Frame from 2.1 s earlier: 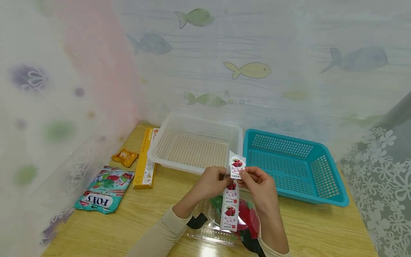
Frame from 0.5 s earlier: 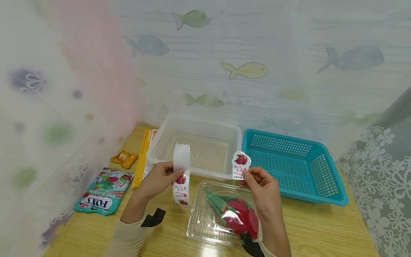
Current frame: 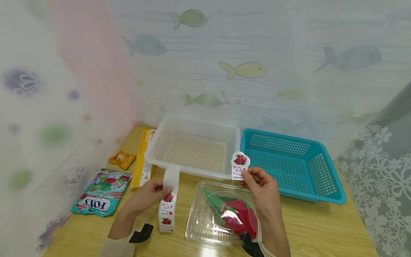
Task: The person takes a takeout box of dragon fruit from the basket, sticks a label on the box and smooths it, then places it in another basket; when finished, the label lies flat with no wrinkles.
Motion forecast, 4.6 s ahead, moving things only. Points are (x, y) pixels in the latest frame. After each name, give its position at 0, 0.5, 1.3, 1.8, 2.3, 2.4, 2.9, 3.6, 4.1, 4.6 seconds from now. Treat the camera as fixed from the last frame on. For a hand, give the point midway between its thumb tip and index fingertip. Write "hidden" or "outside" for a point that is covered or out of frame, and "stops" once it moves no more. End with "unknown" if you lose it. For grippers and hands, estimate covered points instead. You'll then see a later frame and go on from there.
dragon fruit label sticker: (240, 166) (240, 166) (239, 168) (240, 169) (241, 170) (240, 170) (237, 170) (234, 170) (233, 171) (233, 173)
white backing strip of labels: (169, 199) (172, 215) (170, 215) (171, 214) stops
left hand: (171, 189) (176, 199) (175, 201) (175, 197) (173, 177) (179, 172) (214, 165) (226, 167) stops

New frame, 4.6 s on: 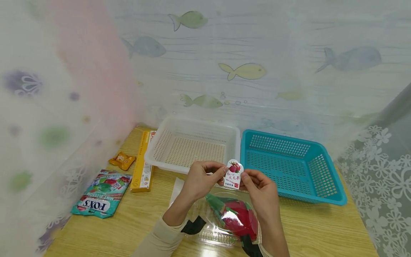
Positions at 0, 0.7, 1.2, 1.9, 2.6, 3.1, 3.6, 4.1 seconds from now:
dragon fruit label sticker: (233, 174) (232, 179) (230, 185) (229, 194) (229, 199) (229, 202) stops
left hand: (226, 169) (225, 175) (224, 182) (223, 191) (223, 196) (223, 199) stops
right hand: (240, 173) (238, 177) (235, 183) (234, 192) (233, 197) (233, 199) stops

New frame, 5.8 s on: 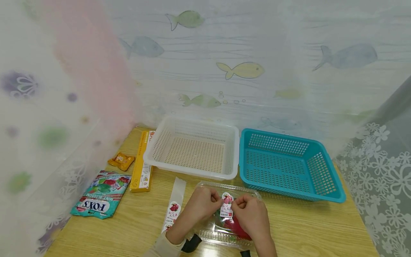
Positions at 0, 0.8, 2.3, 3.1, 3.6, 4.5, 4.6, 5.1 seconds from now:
right hand: (233, 205) (233, 206) (232, 206) (234, 205) (232, 208) (231, 215) (231, 215) (230, 211)

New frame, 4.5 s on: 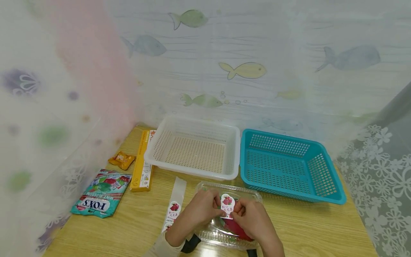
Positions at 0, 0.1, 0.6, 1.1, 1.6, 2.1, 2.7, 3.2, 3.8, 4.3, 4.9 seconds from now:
left hand: (219, 212) (219, 211) (221, 207) (215, 194) (207, 191) (204, 197) (203, 199) (204, 202) (206, 205) (208, 206) (210, 208)
right hand: (232, 216) (232, 215) (231, 212) (239, 199) (252, 199) (253, 201) (251, 207) (247, 208) (246, 210) stops

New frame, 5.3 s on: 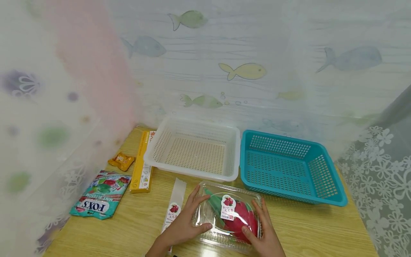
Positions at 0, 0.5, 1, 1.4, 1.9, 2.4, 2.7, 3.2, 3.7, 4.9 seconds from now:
dragon fruit label sticker: (228, 207) (227, 208) (227, 208) (227, 209) (227, 209) (228, 210) (228, 210) (232, 207) (235, 202) (251, 183)
clear takeout box of dragon fruit: (226, 217) (226, 218) (226, 218) (226, 219) (227, 219) (227, 219) (228, 219) (231, 217) (235, 211) (250, 193)
left hand: (210, 209) (209, 210) (209, 210) (209, 211) (208, 211) (208, 211) (208, 210) (211, 208) (214, 203) (230, 183)

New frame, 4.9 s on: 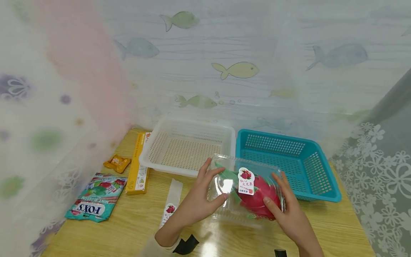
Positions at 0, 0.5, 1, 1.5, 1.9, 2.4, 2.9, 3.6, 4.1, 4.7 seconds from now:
dragon fruit label sticker: (246, 181) (253, 175) (258, 169) (262, 164) (263, 160) (266, 155) (267, 153) (271, 148) (272, 146) (274, 147)
clear takeout box of dragon fruit: (245, 191) (252, 186) (257, 179) (261, 173) (263, 170) (266, 165) (267, 163) (271, 159) (273, 157) (274, 156)
left hand: (224, 181) (232, 174) (237, 168) (241, 163) (243, 159) (245, 153) (247, 150) (252, 147) (253, 145) (255, 144)
right hand: (265, 183) (273, 177) (276, 172) (280, 167) (282, 163) (284, 157) (285, 154) (289, 150) (289, 147) (290, 146)

